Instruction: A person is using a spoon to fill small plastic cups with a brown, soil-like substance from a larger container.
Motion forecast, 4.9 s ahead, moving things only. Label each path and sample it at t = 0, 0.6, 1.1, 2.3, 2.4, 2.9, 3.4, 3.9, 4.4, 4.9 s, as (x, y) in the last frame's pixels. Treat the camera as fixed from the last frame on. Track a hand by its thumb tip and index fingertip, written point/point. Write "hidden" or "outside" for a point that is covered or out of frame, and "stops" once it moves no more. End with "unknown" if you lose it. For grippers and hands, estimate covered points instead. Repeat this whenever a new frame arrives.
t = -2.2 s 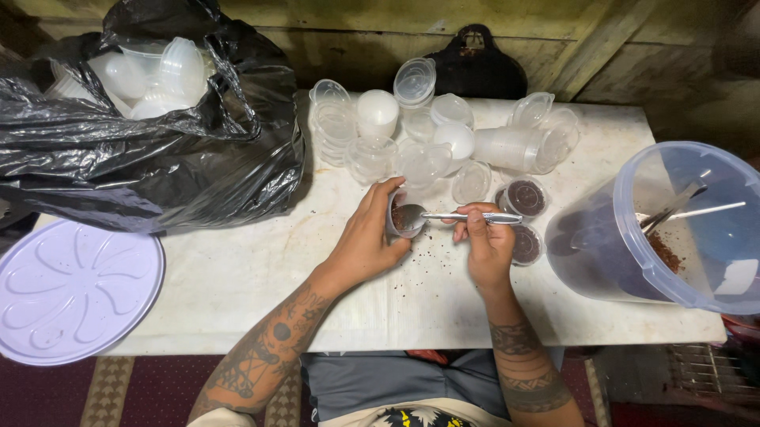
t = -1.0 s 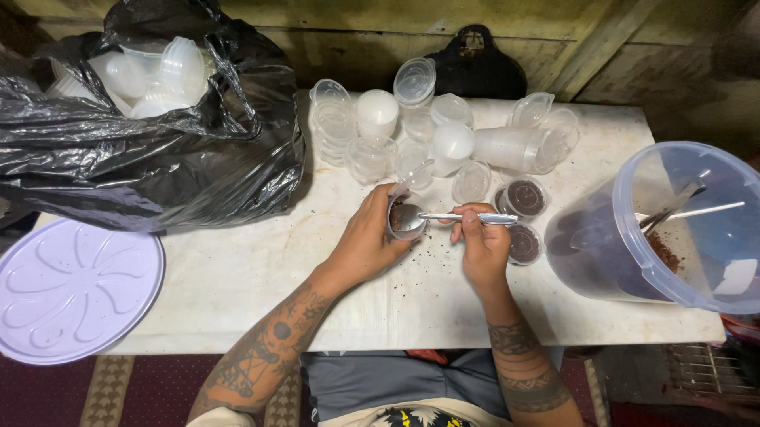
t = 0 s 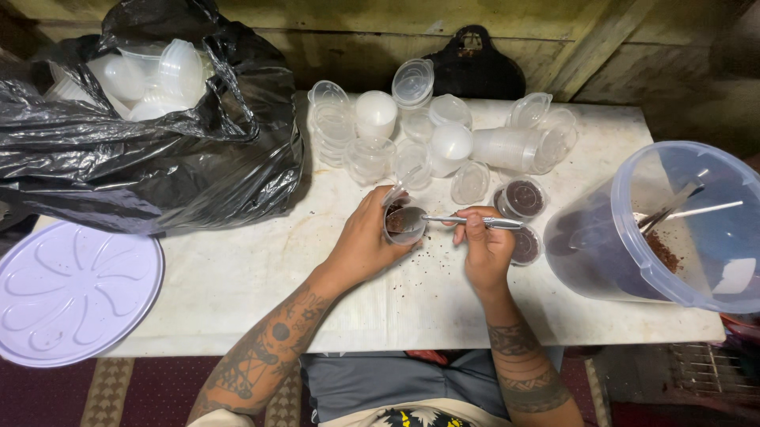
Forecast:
metal spoon: (451, 221) (458, 222) (477, 209) (744, 217) (746, 215) (682, 219) (675, 224) (695, 215) (730, 197) (747, 194)
left hand: (416, 243)/(404, 196) (416, 236)/(394, 194) (422, 242)/(399, 194) (431, 243)/(407, 191) stops
right hand: (473, 215)/(458, 216) (476, 221)/(463, 220) (507, 204)/(494, 202) outside outside/(754, 204) (658, 228)/(648, 236) (662, 223)/(649, 245) (684, 200)/(671, 228) outside/(754, 183) outside

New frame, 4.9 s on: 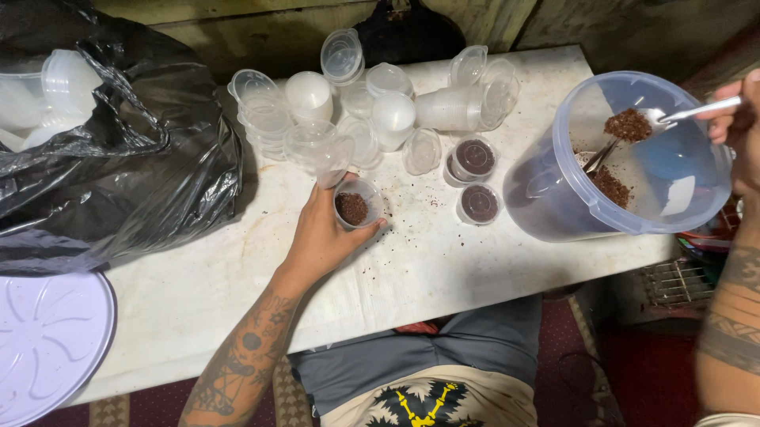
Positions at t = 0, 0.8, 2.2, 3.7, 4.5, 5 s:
metal spoon: (683, 115) (670, 66) (384, 213) (394, 200) (396, 198) (447, 170)
small clear plastic cup with hinged lid: (355, 205) (373, 211) (338, 195) (347, 196) stops
left hand: (382, 225)/(350, 173) (396, 234)/(360, 170) (364, 215)/(334, 163) (360, 223)/(344, 169) stops
right hand: (752, 76)/(717, 97) (743, 42)/(705, 38) (391, 241)/(383, 222) (418, 210)/(404, 205) (417, 200)/(404, 198) (483, 163)/(459, 165)

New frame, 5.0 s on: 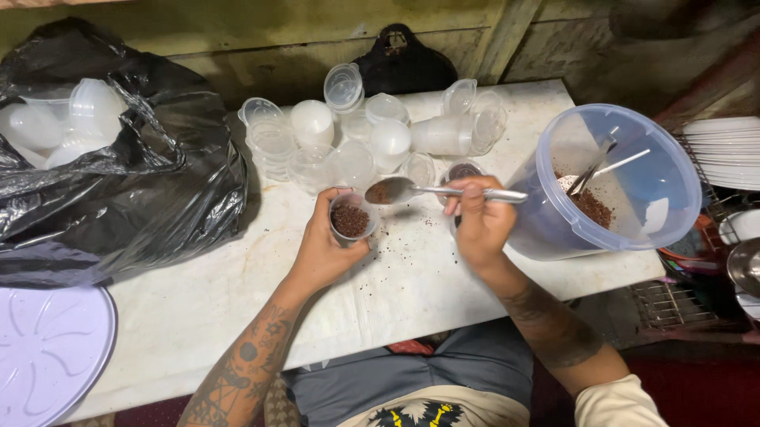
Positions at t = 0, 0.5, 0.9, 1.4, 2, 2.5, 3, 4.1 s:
metal spoon: (442, 191) (713, 105) (663, 131) (598, 151) (595, 150) (586, 148) (586, 149) (689, 89)
right hand: (475, 185)/(453, 187) outside/(727, 99) (689, 105)/(669, 123) (581, 145)/(581, 178) (578, 144)/(576, 160) (573, 145)/(572, 156) (573, 143)/(571, 156) (732, 49)/(715, 71)

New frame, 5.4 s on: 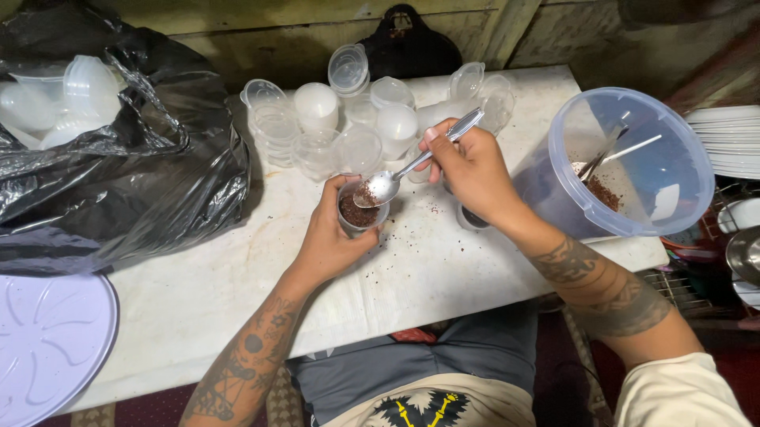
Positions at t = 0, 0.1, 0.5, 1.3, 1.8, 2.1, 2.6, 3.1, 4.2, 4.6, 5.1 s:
metal spoon: (418, 160) (447, 145) (638, 110) (522, 118) (455, 144) (446, 154) (679, 137) (667, 162) (405, 203) (406, 210) (407, 203)
right hand: (431, 133)/(419, 150) (463, 119)/(452, 131) (665, 77)/(645, 99) (550, 75)/(536, 103) (476, 108)/(465, 130) (465, 122)/(454, 140) (717, 117)/(684, 130) (710, 144)/(672, 157) (420, 188)/(410, 198) (428, 201)/(412, 206) (410, 197)/(397, 203)

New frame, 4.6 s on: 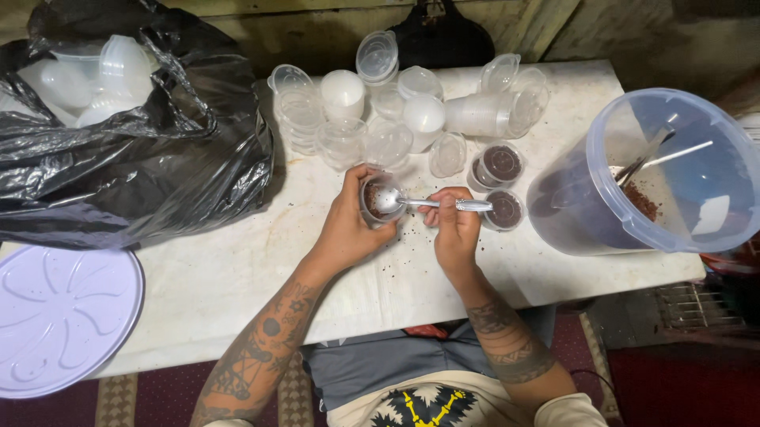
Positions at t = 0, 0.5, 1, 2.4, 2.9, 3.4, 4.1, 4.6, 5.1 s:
metal spoon: (427, 203) (430, 197) (430, 198) (442, 199) (444, 198) (442, 197) (434, 193) stops
left hand: (395, 224)/(378, 171) (408, 225)/(382, 174) (406, 227)/(381, 176) (411, 225)/(386, 177) (413, 224)/(384, 176) (413, 226)/(385, 176) (415, 227)/(387, 172) (409, 223)/(381, 174) (409, 223)/(381, 175)
right hand: (450, 195)/(434, 200) (432, 190)/(418, 196) (431, 193)/(416, 199) (444, 192)/(427, 194) (449, 193)/(432, 193) (449, 192)/(432, 192) (472, 203)/(475, 173) (597, 176)/(608, 155) (594, 173)/(597, 155)

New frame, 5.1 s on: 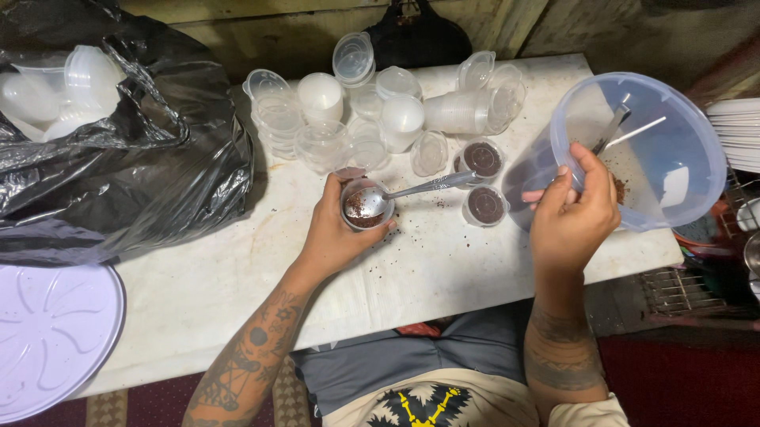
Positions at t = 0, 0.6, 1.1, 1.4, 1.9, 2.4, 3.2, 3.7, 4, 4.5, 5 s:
large translucent blue plastic container: (617, 158) (587, 151) (587, 152) (586, 152) (586, 152) (581, 150) (562, 148) (577, 160) (580, 172) (591, 190) (593, 193)
right hand: (571, 168)/(573, 150) (538, 175)/(538, 150) (531, 176)/(536, 154) (624, 206)/(645, 192) (717, 130)/(703, 107) (665, 148)/(659, 103) (646, 145)/(638, 99) (664, 176)/(661, 127) (668, 190)/(669, 143) (683, 217)/(683, 167) (759, 209)/(741, 174)

